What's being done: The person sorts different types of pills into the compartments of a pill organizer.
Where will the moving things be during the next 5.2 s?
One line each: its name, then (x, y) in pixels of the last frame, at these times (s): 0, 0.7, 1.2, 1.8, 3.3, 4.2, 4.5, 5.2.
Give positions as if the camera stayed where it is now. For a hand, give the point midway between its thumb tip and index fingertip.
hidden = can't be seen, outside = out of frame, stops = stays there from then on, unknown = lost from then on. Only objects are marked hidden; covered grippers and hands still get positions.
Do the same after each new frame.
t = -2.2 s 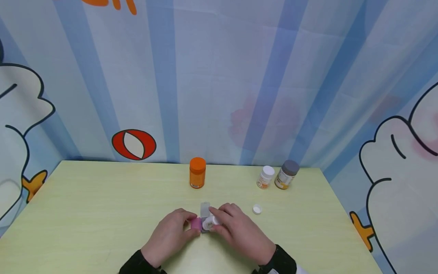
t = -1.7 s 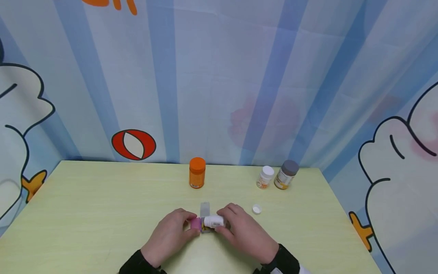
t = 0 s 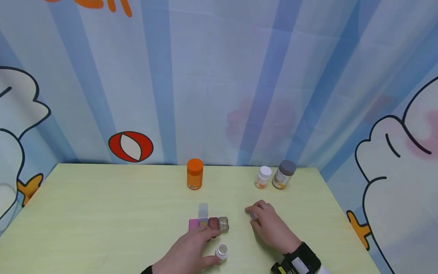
small white bottle cap: (253, 215) (231, 242) (224, 247) stops
right hand: (245, 209) (225, 234) (219, 242) (218, 242) (219, 243) (220, 243) (220, 244) (223, 239)

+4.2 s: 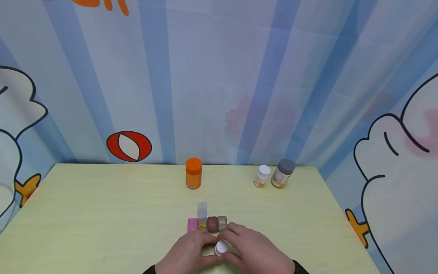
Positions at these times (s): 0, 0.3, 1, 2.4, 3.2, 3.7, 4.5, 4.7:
small white pill bottle: (220, 253) (220, 254) (221, 253) (243, 183) stops
small white bottle cap: (222, 247) (221, 248) (223, 246) (244, 177) stops
multicolored pill organizer: (207, 225) (207, 225) (207, 225) (208, 224) (201, 225) (201, 225) (195, 225) (194, 225)
left hand: (224, 244) (224, 243) (223, 245) (210, 224) (195, 222) stops
right hand: (219, 243) (219, 244) (222, 238) (224, 186) (203, 218) (203, 220) (194, 222) (195, 221)

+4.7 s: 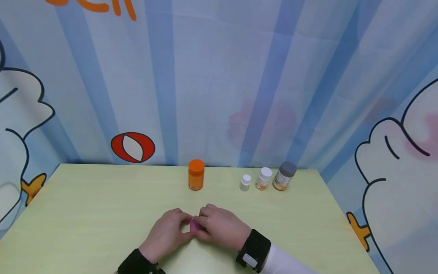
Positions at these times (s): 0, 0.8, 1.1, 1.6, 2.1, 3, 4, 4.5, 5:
orange pill bottle: (196, 180) (196, 180) (196, 180) (196, 180) (194, 179) (216, 223) (216, 249) stops
orange bottle cap: (196, 166) (196, 166) (196, 166) (196, 166) (194, 166) (219, 208) (221, 240) stops
multicolored pill organizer: (196, 226) (204, 227) (206, 227) (208, 226) (211, 226) (210, 222) stops
left hand: (197, 221) (197, 223) (197, 224) (196, 224) (196, 225) (204, 214) (224, 237) stops
right hand: (197, 222) (198, 207) (200, 204) (201, 196) (195, 167) (214, 202) (213, 233) stops

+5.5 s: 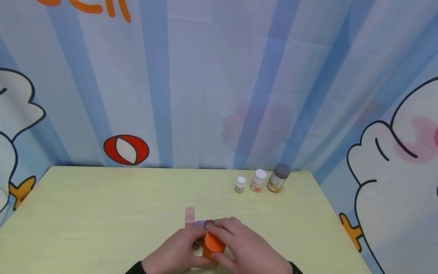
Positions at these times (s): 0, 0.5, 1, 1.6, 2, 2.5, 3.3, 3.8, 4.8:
orange bottle cap: (215, 242) (215, 241) (215, 241) (215, 241) (214, 245) (215, 242) (216, 239) (219, 233) (255, 210)
left hand: (217, 241) (216, 241) (217, 240) (217, 240) (217, 240) (217, 240) (216, 241) (216, 242) (206, 220)
right hand: (208, 234) (208, 233) (208, 234) (208, 235) (208, 237) (207, 235) (207, 235) (215, 224) (232, 218)

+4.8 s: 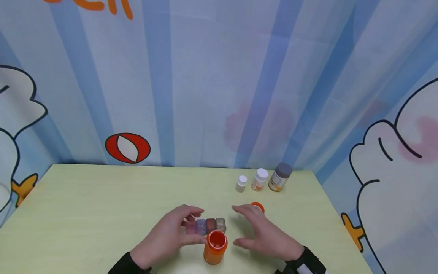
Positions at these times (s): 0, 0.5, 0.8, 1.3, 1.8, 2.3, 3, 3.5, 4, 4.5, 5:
orange pill bottle: (215, 249) (216, 247) (223, 222) (205, 219) (197, 219) (195, 218) (195, 217) (194, 217) (199, 219) (217, 225) (215, 248)
left hand: (207, 219) (197, 213) (196, 212) (196, 213) (196, 215) (196, 218) (195, 219) (195, 220) (196, 215) (196, 214) (197, 204)
right hand: (233, 217) (214, 238) (219, 217) (208, 212) (202, 212) (199, 213) (197, 212) (197, 214) (204, 210) (213, 221) (230, 213)

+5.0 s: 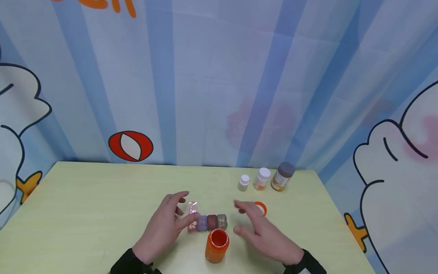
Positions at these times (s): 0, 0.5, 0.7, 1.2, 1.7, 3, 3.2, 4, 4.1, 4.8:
orange bottle cap: (259, 209) (258, 212) (252, 216) (231, 227) (218, 239) stops
left hand: (199, 203) (223, 239) (223, 239) (222, 239) (223, 234) (222, 238) stops
right hand: (232, 212) (251, 204) (245, 207) (225, 221) (214, 233) (213, 228) (213, 229) (213, 230) stops

